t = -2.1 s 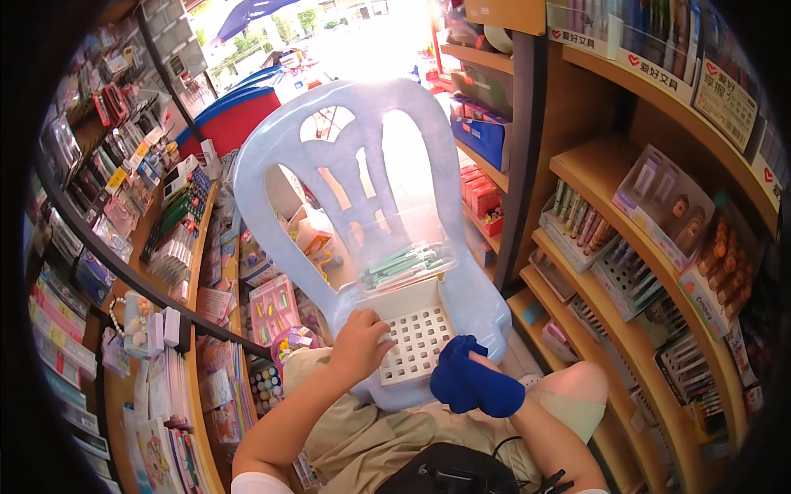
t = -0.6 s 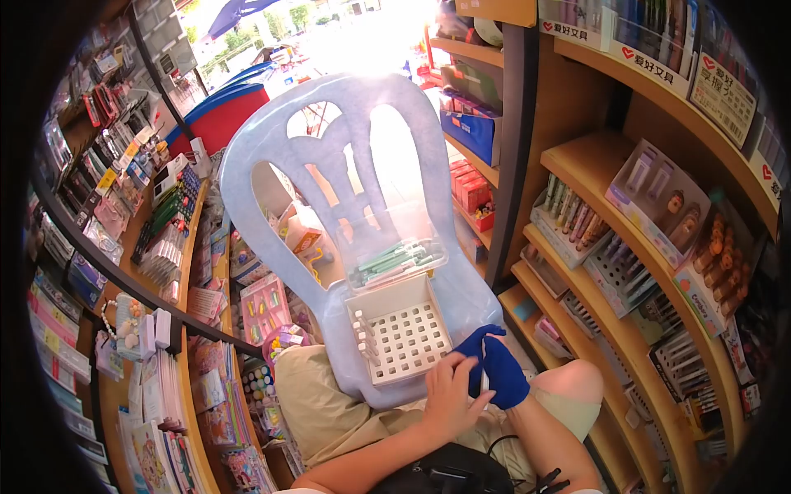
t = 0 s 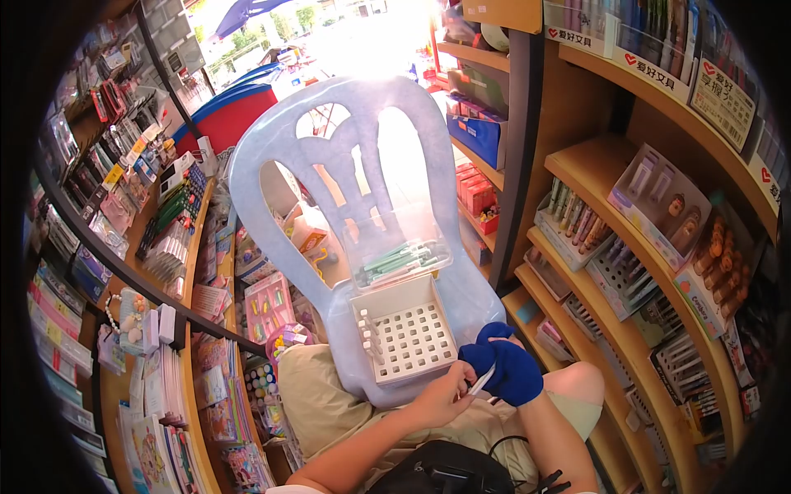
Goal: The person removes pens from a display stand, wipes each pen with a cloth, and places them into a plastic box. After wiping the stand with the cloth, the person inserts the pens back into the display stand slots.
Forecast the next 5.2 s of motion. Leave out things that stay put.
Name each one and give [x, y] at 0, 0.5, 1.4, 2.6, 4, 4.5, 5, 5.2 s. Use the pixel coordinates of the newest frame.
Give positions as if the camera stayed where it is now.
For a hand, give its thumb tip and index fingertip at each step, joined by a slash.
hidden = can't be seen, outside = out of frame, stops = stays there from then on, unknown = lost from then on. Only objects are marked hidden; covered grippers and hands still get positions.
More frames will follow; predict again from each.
blue cloth: [507, 368] [497, 365] [480, 361] [469, 367] [497, 361] [501, 362] [487, 367] [484, 366]
pale pink pen: [482, 380] [427, 274] hidden hidden hidden hidden hidden hidden
pale pink pen: hidden hidden hidden [371, 349] [484, 377] [487, 369] [440, 261] [405, 244]
left hand: [471, 397]/[470, 380] [420, 306]/[420, 287] [370, 358]/[363, 334] [371, 356]/[365, 338] [485, 392]/[483, 394] [478, 392]/[474, 388] [425, 293]/[421, 291] [389, 262]/[383, 259]
right hand: [494, 340]/[490, 343] [477, 353]/[483, 352] [458, 358]/[456, 350] [450, 369]/[454, 356] [491, 326]/[478, 339] [503, 319]/[493, 334] [480, 335]/[472, 354] [481, 349]/[476, 353]

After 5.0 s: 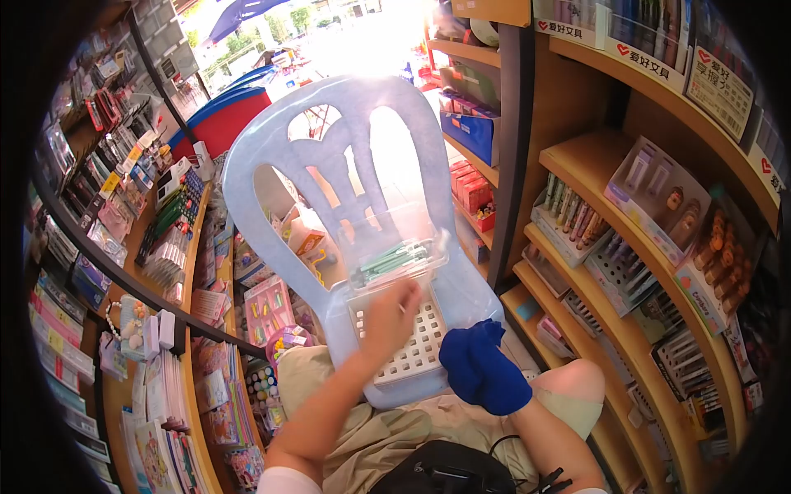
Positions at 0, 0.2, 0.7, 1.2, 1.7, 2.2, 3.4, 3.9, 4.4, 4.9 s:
blue cloth: [483, 367] [481, 366] [472, 367] [468, 368] [473, 372] [493, 373] [480, 373] [474, 371] stops
pale pink pen: [434, 261] [399, 244] hidden hidden hidden hidden hidden hidden hidden hidden
pale pink pen: hidden hidden hidden [368, 339] [432, 345] [477, 388] [459, 358] [372, 261] hidden hidden
left hand: [419, 293]/[415, 292] [384, 263]/[377, 259] [370, 331]/[366, 318] [364, 337]/[361, 323] [425, 332]/[422, 323] [477, 372]/[469, 339] [454, 341]/[449, 319] [366, 256]/[355, 248] [366, 330]/[362, 311] [363, 339]/[359, 322]
right hand: [476, 335]/[468, 354] [477, 349]/[473, 353] [460, 359]/[454, 357] [443, 367]/[440, 364] [449, 365]/[450, 359] [477, 347]/[465, 344] [458, 358]/[454, 357] [458, 359]/[447, 356] [452, 359]/[441, 357] [448, 360]/[440, 362]

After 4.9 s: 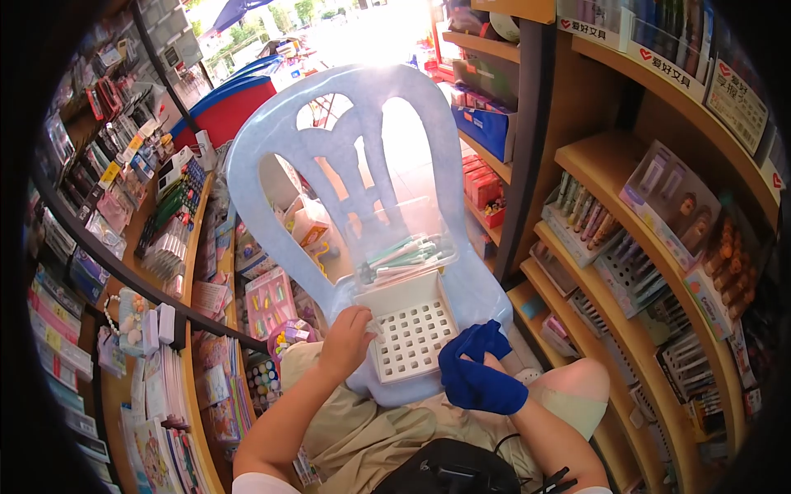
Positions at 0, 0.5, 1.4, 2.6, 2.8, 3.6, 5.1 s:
blue cloth: [480, 370] [475, 370] [504, 367] [485, 367] [483, 369] [487, 368] [489, 376]
pale pink pen: [373, 330] [405, 336] [490, 379] hidden hidden hidden hidden
pale pink pen: hidden hidden [373, 323] [369, 319] [369, 318] [444, 348] [381, 248]
left hand: [373, 337]/[369, 319] [392, 325]/[382, 305] [487, 400]/[477, 386] [379, 325]/[374, 309] [375, 325]/[367, 309] [439, 357]/[446, 332] [369, 227]/[374, 228]
right hand: [460, 359]/[451, 361] [465, 349]/[449, 350] [494, 342]/[485, 336] [479, 344]/[462, 345] [471, 349]/[454, 343] [481, 342]/[462, 340] [471, 356]/[463, 356]

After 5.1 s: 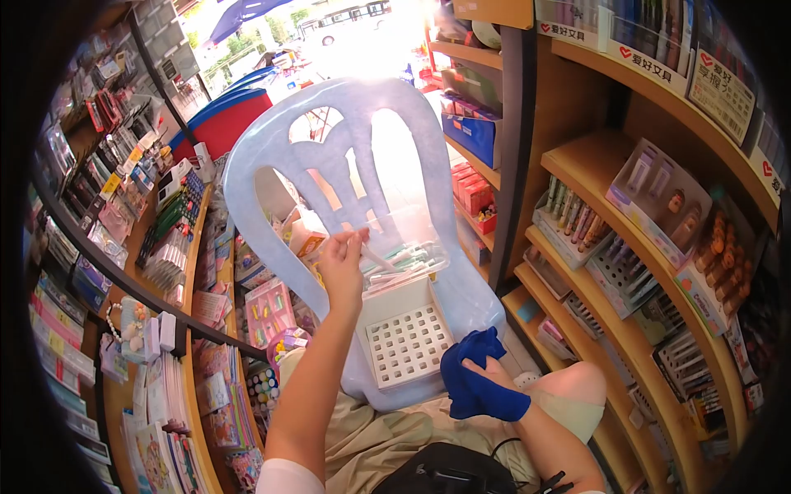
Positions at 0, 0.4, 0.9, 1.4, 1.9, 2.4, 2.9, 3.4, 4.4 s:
blue cloth: [480, 379] [489, 381] [470, 384] [504, 369] [495, 361] [423, 347] [439, 352] [427, 358] [449, 361]
white slotted pen display stand: [403, 333] [403, 333] [403, 333] [403, 333] [403, 333] [404, 332] [422, 337] [417, 334] [416, 327]
left hand: [359, 236]/[364, 237] [392, 279]/[389, 267] [338, 347]/[339, 345] [337, 348]/[340, 347] [353, 352]/[350, 345] [388, 370]/[365, 353] [391, 377]/[378, 355] [403, 392]/[372, 353] [409, 388]/[389, 368]
right hand: [462, 360]/[454, 360] [489, 351]/[484, 345] [446, 372]/[461, 370] [507, 321]/[519, 333] [534, 291]/[512, 301] [375, 357]/[380, 344] [389, 345]/[419, 327] [395, 397]/[396, 381] [412, 388]/[420, 366]

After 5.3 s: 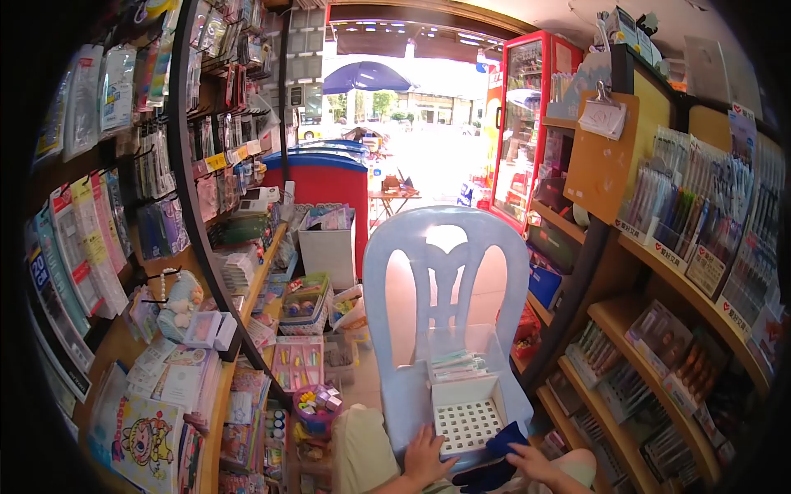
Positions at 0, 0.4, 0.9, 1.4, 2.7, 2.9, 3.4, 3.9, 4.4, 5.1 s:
blue cloth: [497, 454] [536, 433] [555, 422] [512, 413] [548, 426] [546, 433] [543, 383] [504, 396] stops
pale pink pen: hidden hidden hidden hidden hidden hidden hidden hidden [448, 373] [468, 367]
left hand: [457, 457]/[443, 439] [453, 459]/[441, 438] [453, 459]/[442, 438] [454, 459]/[443, 437] [448, 452]/[428, 429] [439, 445]/[425, 429] [422, 435]/[420, 434] [391, 372]/[393, 371] [393, 370]/[393, 367] [411, 377]/[411, 381]
right hand: [508, 451]/[503, 444] [575, 416]/[556, 408] [581, 408]/[566, 402] [490, 421]/[486, 405] [579, 411]/[549, 409] [574, 414]/[549, 412] [559, 370]/[545, 365] [506, 365]/[507, 362] [462, 372]/[462, 368] [480, 347]/[485, 355]

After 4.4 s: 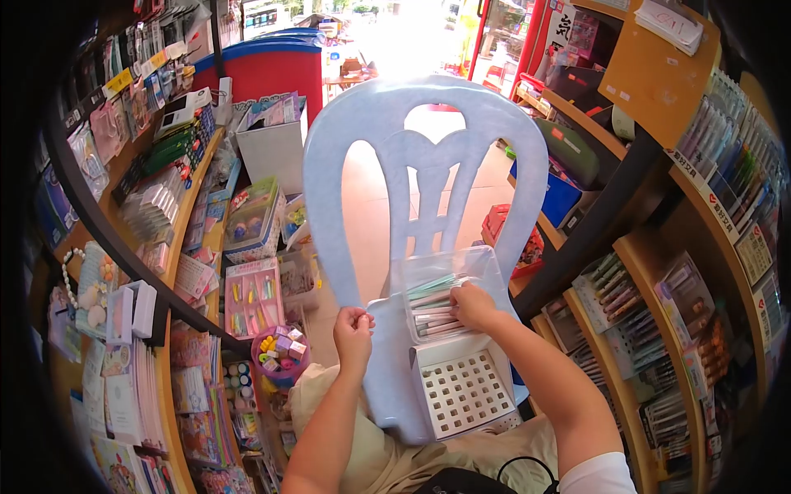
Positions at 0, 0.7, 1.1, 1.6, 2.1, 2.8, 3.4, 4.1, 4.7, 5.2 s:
pale pink pen: [435, 309] [470, 318] [453, 345] [444, 368] [434, 374] stops
pale pink pen: hidden hidden hidden hidden hidden hidden [446, 321] [468, 368] [439, 378] [436, 379]
left hand: [363, 316]/[364, 313] [388, 323]/[388, 328] [393, 326]/[393, 328] stops
right hand: [454, 311]/[454, 304] [490, 295]/[495, 304] [472, 335]/[476, 338] [444, 350]/[456, 354] [424, 383]/[433, 374] [430, 367]/[435, 367] [463, 316]/[471, 313] [486, 357]/[485, 350] [442, 388]/[442, 374] [445, 360]/[453, 353]

